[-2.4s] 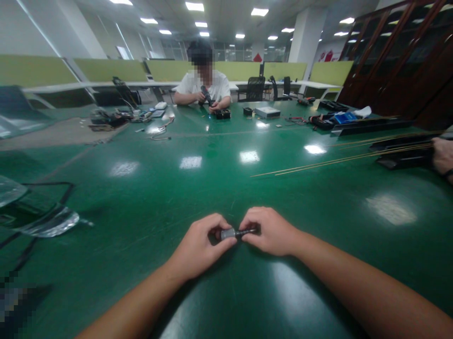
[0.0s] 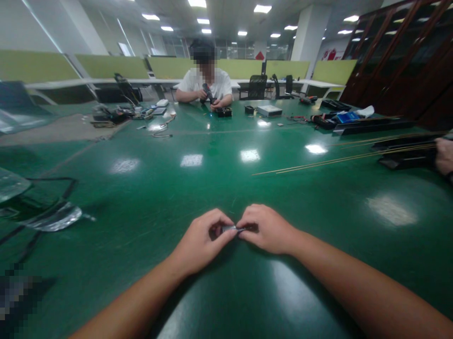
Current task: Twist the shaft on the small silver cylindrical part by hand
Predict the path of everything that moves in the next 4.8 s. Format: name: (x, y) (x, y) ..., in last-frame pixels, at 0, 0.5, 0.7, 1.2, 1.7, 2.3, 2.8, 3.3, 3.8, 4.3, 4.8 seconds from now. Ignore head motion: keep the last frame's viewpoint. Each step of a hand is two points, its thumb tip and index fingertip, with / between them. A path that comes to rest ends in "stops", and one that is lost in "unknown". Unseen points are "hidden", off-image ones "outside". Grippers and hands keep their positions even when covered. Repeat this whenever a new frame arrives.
right hand: (240, 235)/(237, 232) (241, 236)/(239, 232) (241, 236)/(239, 233) (245, 236)/(243, 232) (253, 235)/(251, 231) (260, 233)/(257, 229) (260, 233)/(257, 230) (240, 235)/(241, 230) (242, 236)/(240, 233) (242, 237)/(239, 233) (246, 236)/(245, 232)

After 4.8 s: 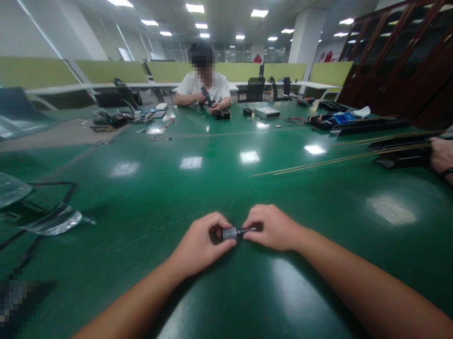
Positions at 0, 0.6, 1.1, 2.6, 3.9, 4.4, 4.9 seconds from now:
right hand: (244, 237)/(243, 233) (251, 235)/(250, 232) (257, 234)/(256, 230) (243, 240)/(238, 232) (247, 237)/(244, 233) (252, 236)/(249, 233) (256, 235)/(253, 231)

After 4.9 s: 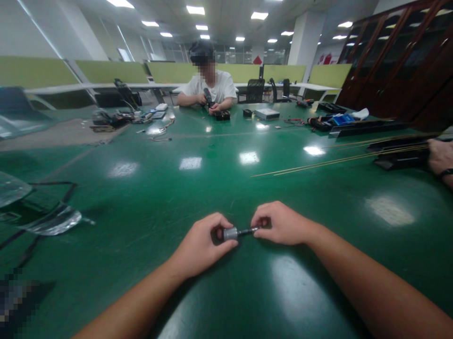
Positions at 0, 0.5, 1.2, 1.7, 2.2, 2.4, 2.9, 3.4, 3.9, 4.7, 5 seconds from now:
right hand: (257, 235)/(254, 231) (266, 229)/(263, 225) (241, 237)/(239, 230) (242, 238)/(239, 234) (245, 238)/(242, 234) (248, 237)/(244, 234) (252, 235)/(249, 233) (257, 234)/(253, 232) (261, 233)/(257, 230) (243, 237)/(239, 234) (240, 238)/(237, 232)

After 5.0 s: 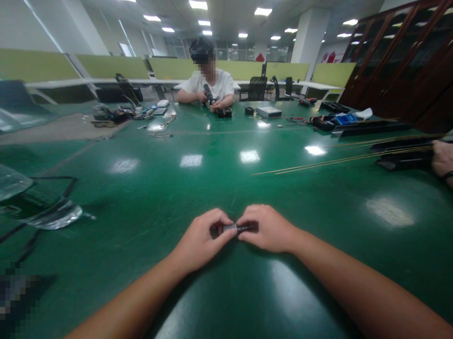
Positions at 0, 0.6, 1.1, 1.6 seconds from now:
right hand: (241, 236)/(238, 230) (242, 235)/(238, 233) (247, 236)/(244, 232) (253, 234)/(249, 231)

